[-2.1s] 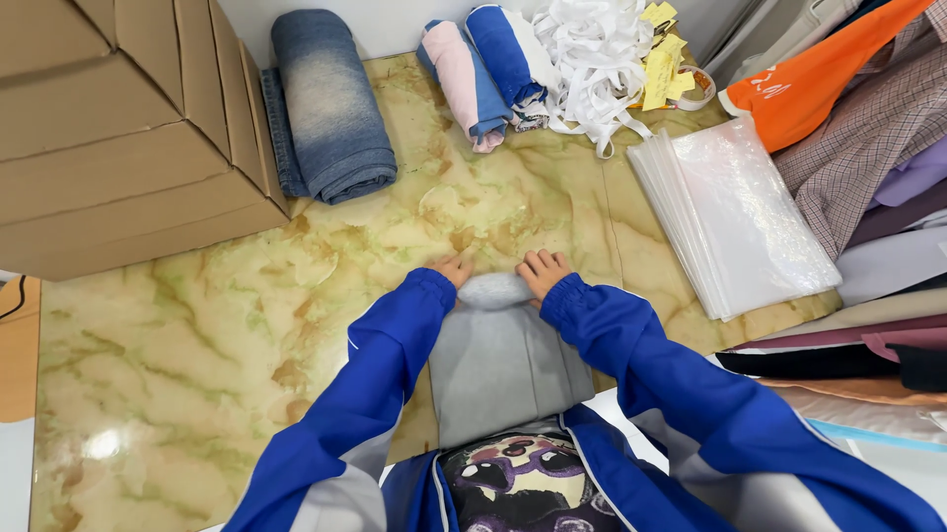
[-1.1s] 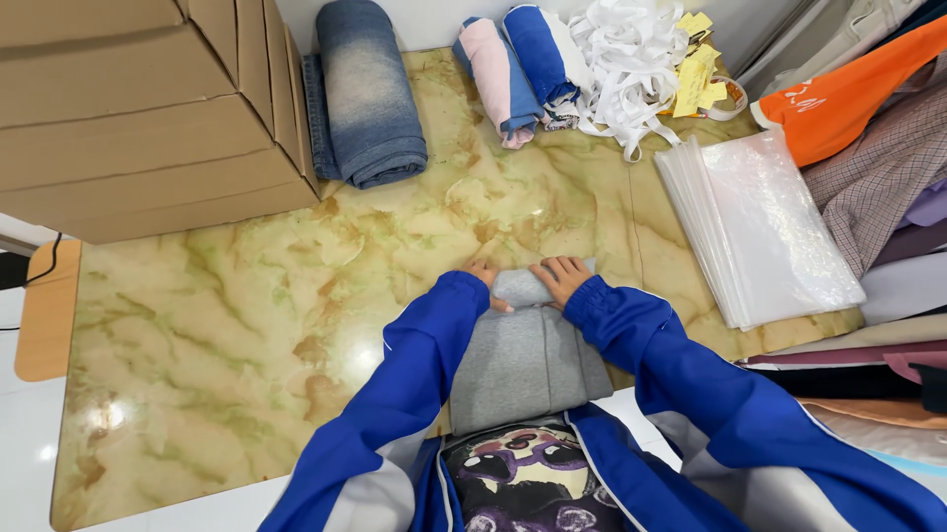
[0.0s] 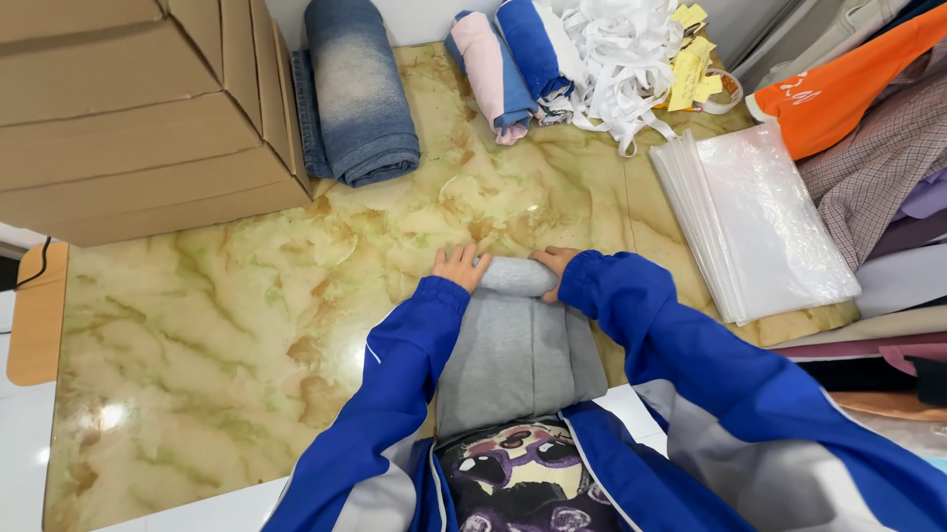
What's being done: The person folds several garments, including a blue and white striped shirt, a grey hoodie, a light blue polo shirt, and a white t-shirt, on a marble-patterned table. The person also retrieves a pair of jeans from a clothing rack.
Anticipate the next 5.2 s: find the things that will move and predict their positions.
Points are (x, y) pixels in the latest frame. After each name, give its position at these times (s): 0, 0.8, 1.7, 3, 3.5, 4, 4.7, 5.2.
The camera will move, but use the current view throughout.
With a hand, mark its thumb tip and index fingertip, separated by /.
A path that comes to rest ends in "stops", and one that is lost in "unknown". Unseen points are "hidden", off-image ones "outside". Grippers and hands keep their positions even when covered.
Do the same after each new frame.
grey hoodie: (515, 340) (524, 337) (507, 328) (507, 312) (505, 309) (507, 298) (497, 285) (474, 269)
left hand: (477, 259)/(481, 259) (473, 293)/(475, 269) (472, 245)/(471, 248) (472, 295)/(485, 251) (483, 311)/(489, 260) (482, 312)/(495, 268) (485, 313)/(497, 270) (520, 263)/(483, 280)
right hand: (543, 302)/(527, 260) (551, 300)/(538, 255) (545, 293)/(532, 250) (538, 290)/(525, 255) (539, 305)/(528, 263) (543, 317)/(524, 266) (539, 312)/(530, 269) (515, 325)/(511, 276)

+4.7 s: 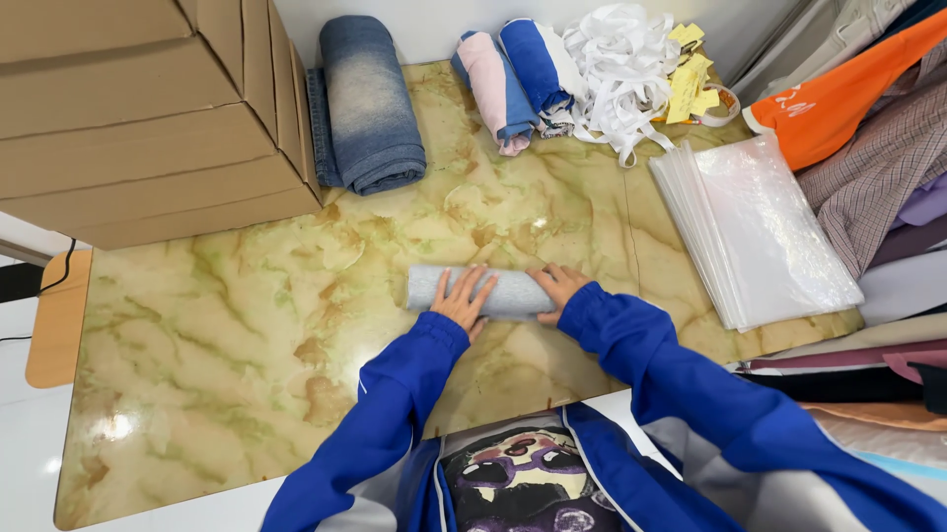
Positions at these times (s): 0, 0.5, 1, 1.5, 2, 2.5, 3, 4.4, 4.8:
grey hoodie: (496, 291) (474, 275) (490, 216) (501, 64) (515, 50) stops
light blue polo shirt: (903, 468) (903, 468) (903, 468) (903, 468) (903, 468) (903, 468) (903, 468) (903, 468) outside
left hand: (484, 319)/(495, 275) (518, 268)/(483, 287) (514, 240)/(490, 241) (474, 145)/(473, 132) (437, 162)/(446, 156) (425, 142)/(437, 135) (519, 149)/(532, 140) outside outside
right hand: (538, 319)/(529, 277) (514, 330)/(510, 282) (504, 269)/(524, 218) (504, 111)/(538, 76) (514, 109)/(535, 66) (532, 84)/(559, 45) (743, 189)/(759, 169) outside outside

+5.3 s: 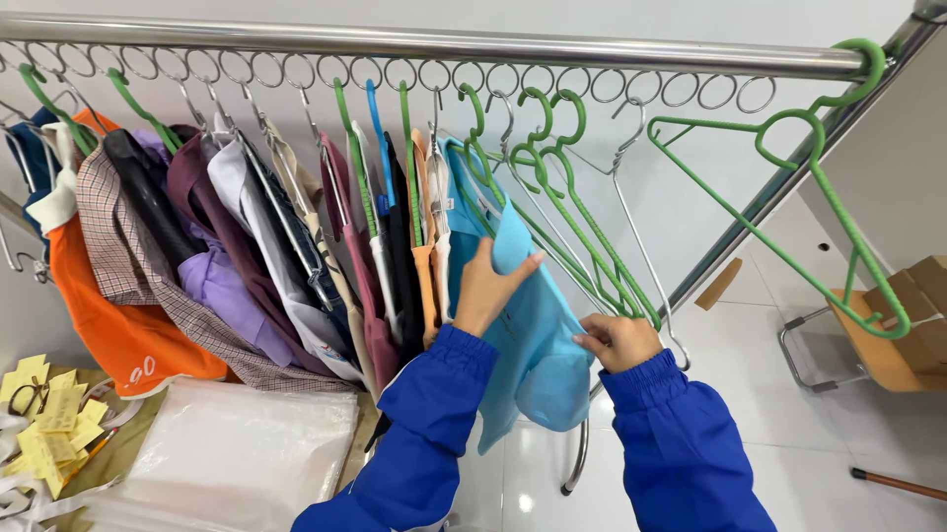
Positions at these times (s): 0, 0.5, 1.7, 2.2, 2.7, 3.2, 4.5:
light blue polo shirt: (530, 318) (555, 374) outside outside outside outside outside
left hand: (543, 259)/(507, 258) (545, 332)/(544, 332) outside outside outside outside outside
right hand: (580, 340)/(580, 331) (581, 371)/(582, 359) outside outside outside outside outside

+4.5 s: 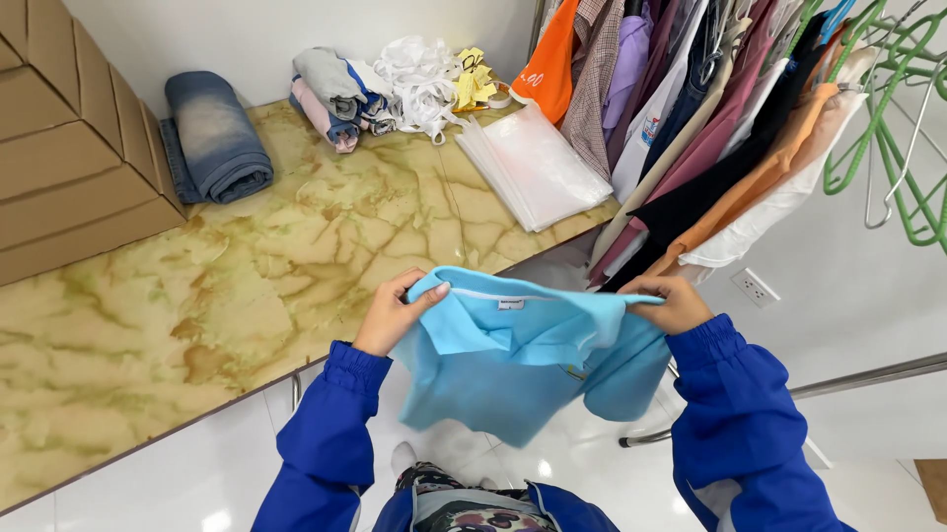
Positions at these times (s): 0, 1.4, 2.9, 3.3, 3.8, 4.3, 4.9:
light blue polo shirt: (518, 355) (403, 336) (367, 280) (376, 287) (419, 291) (560, 310) (571, 345)
left hand: (449, 288)/(437, 298) (272, 310)/(253, 327) (259, 231)/(239, 239) (291, 227)/(283, 230) (357, 252)/(354, 259) (579, 285)/(564, 278) (515, 345)/(519, 251)
right hand: (620, 301)/(610, 290) (496, 232)/(493, 232) (423, 193)/(429, 177) (418, 192)/(425, 188) (528, 243)/(535, 250) (584, 288)/(573, 288) (584, 319)/(565, 287)

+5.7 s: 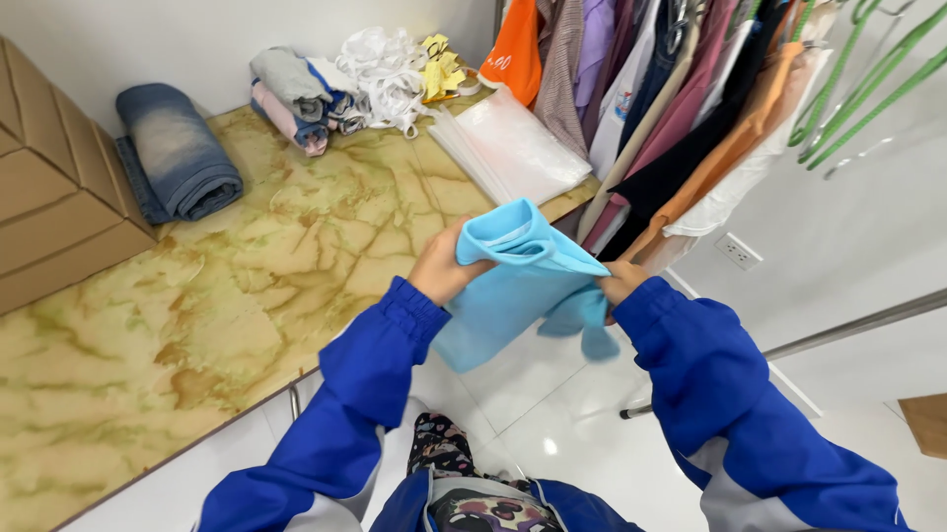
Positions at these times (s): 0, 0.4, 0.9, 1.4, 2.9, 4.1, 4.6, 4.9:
light blue polo shirt: (518, 281) (437, 299) (366, 256) (356, 244) (378, 282) (366, 276) stops
left hand: (502, 264)/(490, 232) (389, 282)/(387, 270) (304, 235)/(308, 215) (276, 189)/(268, 171) (318, 246)/(307, 225) (311, 240)/(294, 223) (317, 272)/(319, 244) (308, 234)/(308, 236)
right hand: (597, 281)/(588, 269) (498, 247)/(481, 233) (385, 203)/(386, 203) (343, 159)/(340, 147) (373, 215)/(361, 207) (362, 234)/(351, 218) (356, 235)/(344, 216) (378, 236)/(362, 225)

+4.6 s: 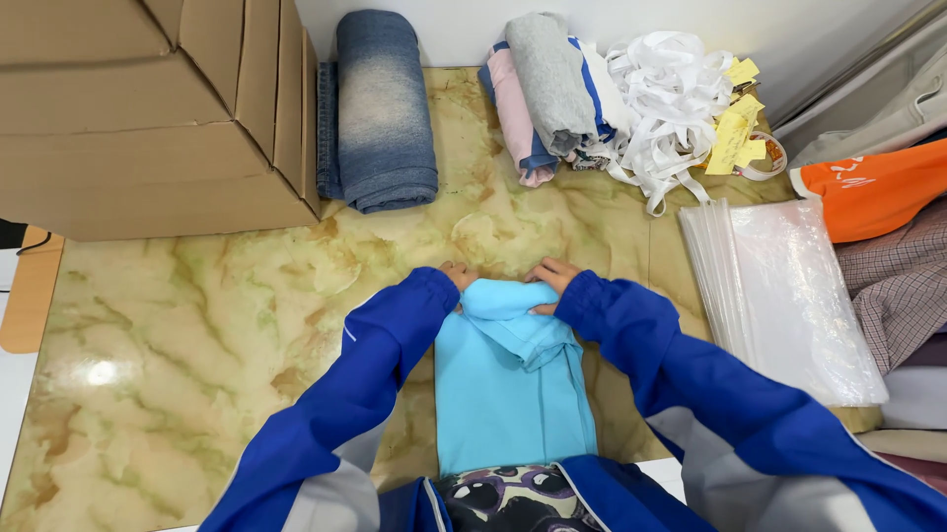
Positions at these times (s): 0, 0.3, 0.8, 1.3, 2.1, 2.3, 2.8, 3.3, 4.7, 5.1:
light blue polo shirt: (512, 372) (516, 369) (515, 373) (513, 369) (512, 355) (515, 353) (521, 349) (524, 351) (516, 384) (520, 389)
left hand: (457, 313)/(473, 279) (474, 285)/(474, 287) (477, 304)/(485, 288) (489, 329)/(498, 282) (469, 286)/(477, 254) (478, 246)/(483, 244) (485, 284)/(483, 251) (505, 307)/(491, 260) (480, 314)/(491, 296) (482, 340)/(490, 301)
right hand: (529, 313)/(526, 281) (548, 315)/(532, 282) (538, 310)/(533, 287) (534, 306)/(522, 282) (533, 269)/(521, 247) (538, 282)/(522, 239) (541, 270)/(532, 237) (543, 291)/(529, 251) (540, 350)/(525, 295) (540, 346)/(529, 303)

